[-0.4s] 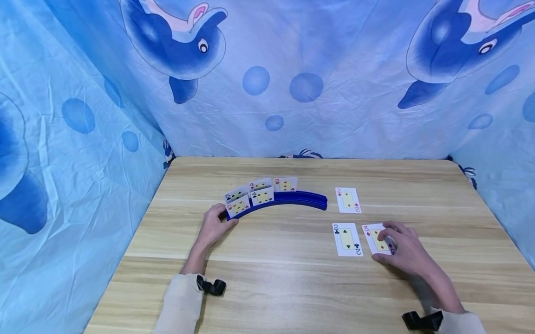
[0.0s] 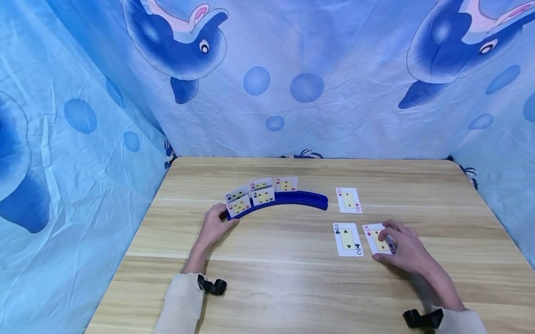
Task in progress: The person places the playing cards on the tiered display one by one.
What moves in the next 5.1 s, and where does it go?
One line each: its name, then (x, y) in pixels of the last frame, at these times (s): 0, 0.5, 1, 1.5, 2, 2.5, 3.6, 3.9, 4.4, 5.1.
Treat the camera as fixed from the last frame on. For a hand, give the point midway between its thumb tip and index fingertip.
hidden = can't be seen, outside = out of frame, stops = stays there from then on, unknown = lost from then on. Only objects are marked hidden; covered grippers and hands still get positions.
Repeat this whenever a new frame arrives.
three of diamonds playing card: (380, 240) (381, 239) (383, 239) (386, 240) (389, 241) (391, 239) (368, 214) (356, 207) (334, 196) (304, 188)
right hand: (374, 253) (373, 249) (377, 238) (378, 241) (386, 235) (395, 233) (374, 211) (361, 205) (337, 194) (306, 184)

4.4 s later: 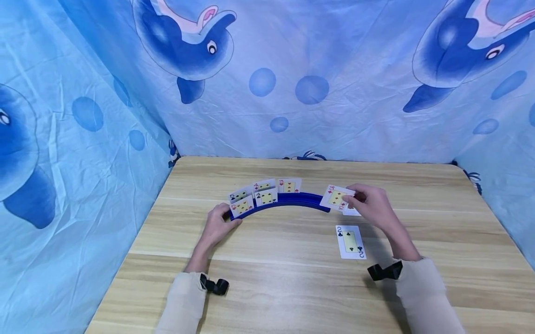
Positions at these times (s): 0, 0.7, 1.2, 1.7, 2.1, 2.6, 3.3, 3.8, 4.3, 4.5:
three of diamonds playing card: (338, 198) (307, 190) (295, 192) (292, 195) stops
right hand: (341, 196) (310, 186) (297, 188) (292, 192) (291, 193) (299, 190) (330, 191) (351, 198) (352, 205) (350, 206)

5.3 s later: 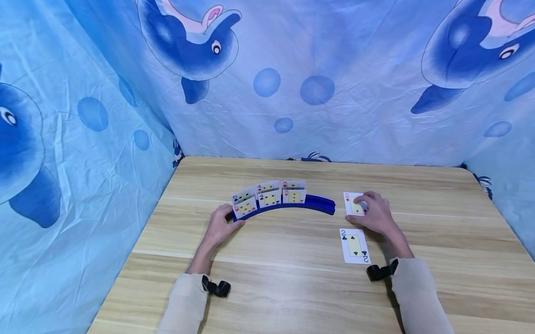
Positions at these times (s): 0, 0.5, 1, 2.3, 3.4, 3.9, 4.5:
two of diamonds playing card: (356, 204) (356, 204) (356, 204) (358, 201) (366, 203) (363, 200) (347, 186)
right hand: (349, 211) (348, 210) (348, 210) (351, 203) (370, 197) (368, 193) (352, 181)

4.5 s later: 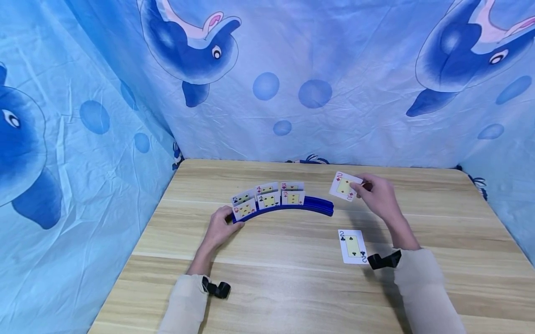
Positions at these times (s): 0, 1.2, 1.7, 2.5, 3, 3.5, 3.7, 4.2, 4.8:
two of diamonds playing card: (345, 186) (319, 189) stops
right hand: (350, 182) (319, 183) (319, 185) (322, 188) (343, 203) (350, 219) (352, 223) (358, 231) (353, 244)

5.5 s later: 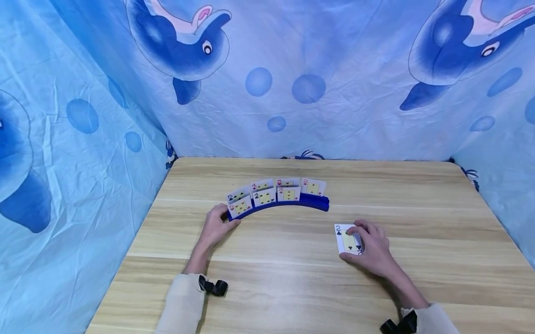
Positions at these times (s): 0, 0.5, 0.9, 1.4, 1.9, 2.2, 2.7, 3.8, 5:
two of clubs playing card: (349, 239) (349, 239) (351, 241) (354, 244) (359, 242) (357, 238) (353, 226) (329, 198) (317, 197)
right hand: (341, 246) (340, 247) (343, 241) (347, 242) (359, 238) (360, 234) (358, 222) (336, 195) (321, 193)

